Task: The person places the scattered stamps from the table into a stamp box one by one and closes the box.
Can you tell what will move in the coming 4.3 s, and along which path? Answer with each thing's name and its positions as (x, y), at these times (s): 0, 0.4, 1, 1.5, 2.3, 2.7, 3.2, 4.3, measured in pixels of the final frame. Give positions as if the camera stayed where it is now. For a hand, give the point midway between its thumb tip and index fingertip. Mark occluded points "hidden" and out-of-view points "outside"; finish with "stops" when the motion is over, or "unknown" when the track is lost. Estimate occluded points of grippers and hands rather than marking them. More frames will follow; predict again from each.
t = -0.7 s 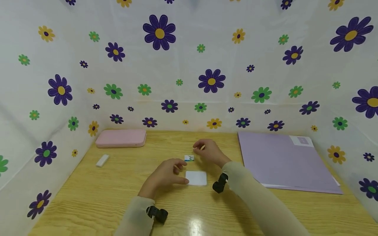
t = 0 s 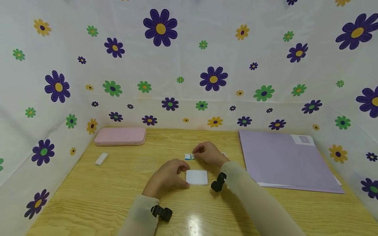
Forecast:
white stamp with blue-green stripe: (190, 157) (190, 156) (190, 155) (192, 155) (196, 159) (199, 169) (199, 173) (200, 176)
right hand: (195, 153) (194, 153) (195, 152) (197, 151) (201, 157) (202, 164) (204, 170) (204, 172)

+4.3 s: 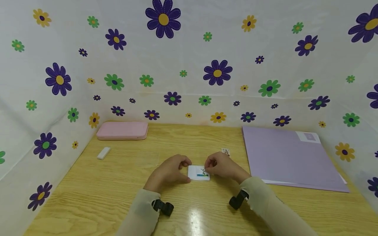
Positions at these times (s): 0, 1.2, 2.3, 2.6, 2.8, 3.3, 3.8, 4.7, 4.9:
right hand: (206, 168) (207, 168) (218, 148) (222, 144) (224, 144) (227, 147) (227, 148) (228, 145) (227, 144)

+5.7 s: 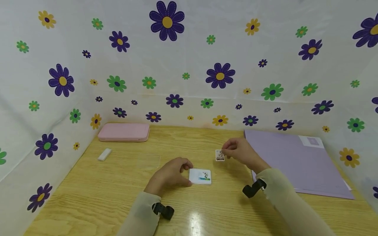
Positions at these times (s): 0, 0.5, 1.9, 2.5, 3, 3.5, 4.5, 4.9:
small stamp with brown picture: (220, 155) (212, 159) (194, 171) (193, 173) stops
right hand: (222, 149) (215, 154) (197, 167) (197, 168) (196, 169) (197, 168) (197, 161) (191, 158)

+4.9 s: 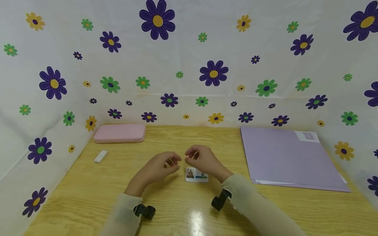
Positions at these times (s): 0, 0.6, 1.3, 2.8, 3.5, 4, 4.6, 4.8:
clear plastic box lid: (144, 162) (144, 162) (144, 162) (142, 164) (147, 165) (158, 165) (178, 167) (185, 167)
left hand: (181, 162) (161, 155) (142, 155) (138, 163) (142, 163) (154, 164) (173, 166) (180, 166)
right hand: (187, 157) (173, 149) (157, 153) (150, 161) (156, 162) (168, 162) (187, 165) (193, 165)

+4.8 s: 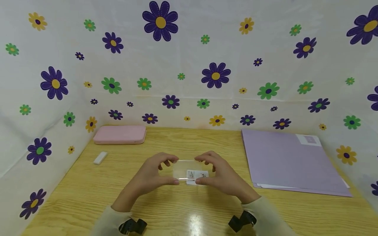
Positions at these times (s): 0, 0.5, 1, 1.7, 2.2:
clear plastic box lid: (187, 170) (197, 170) (198, 174) stops
left hand: (181, 169) (190, 167) (191, 172) (192, 175) (191, 177)
right hand: (195, 168) (203, 168) (204, 172) (204, 176) (204, 177)

